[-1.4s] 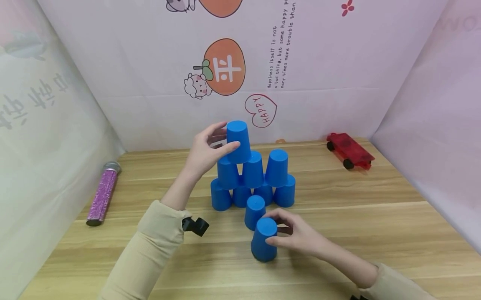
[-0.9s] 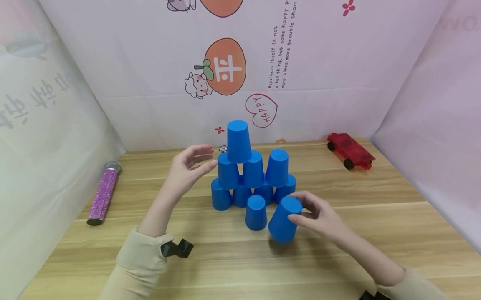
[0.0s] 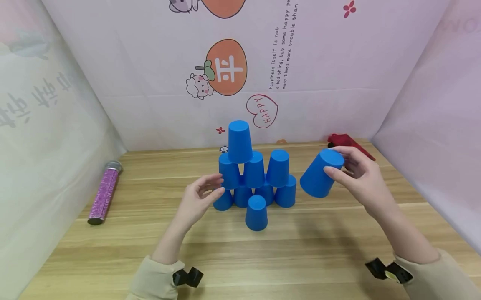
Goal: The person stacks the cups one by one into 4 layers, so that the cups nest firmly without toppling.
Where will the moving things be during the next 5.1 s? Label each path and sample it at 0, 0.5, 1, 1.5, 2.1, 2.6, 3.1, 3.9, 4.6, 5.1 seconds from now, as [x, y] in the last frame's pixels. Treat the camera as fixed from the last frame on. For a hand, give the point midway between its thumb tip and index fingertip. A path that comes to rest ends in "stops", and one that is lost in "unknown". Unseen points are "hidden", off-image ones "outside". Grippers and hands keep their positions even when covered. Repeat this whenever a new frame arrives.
blue plastic cup: [322, 173] [306, 151] [282, 136] [271, 140] stops
blue plastic cup: [256, 212] [256, 212] [256, 212] [258, 213] [258, 213] [257, 213] [248, 214] [225, 190] [219, 164] [225, 135]
left hand: [227, 182] [248, 193] [261, 201] [263, 202] [263, 203] [263, 203] [254, 200] [229, 177] [222, 148] [228, 117]
right hand: [333, 160] [316, 136] [290, 121] [276, 125] [273, 126] [277, 128] [305, 130] [323, 161] [305, 182] [294, 185]

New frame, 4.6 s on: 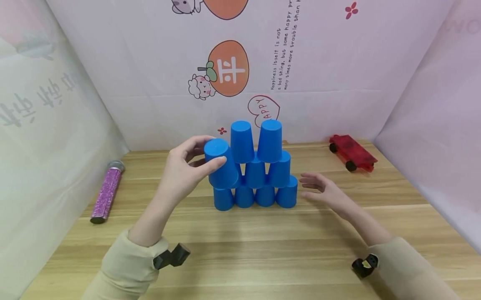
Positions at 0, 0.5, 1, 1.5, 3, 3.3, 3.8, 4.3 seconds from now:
blue plastic cup: [221, 164] [226, 136] [238, 113] [250, 102] [258, 107] stops
left hand: [224, 148] [229, 118] [241, 94] [256, 81] [263, 88] [260, 86] [233, 89] [212, 111]
right hand: [306, 183] [296, 186] stops

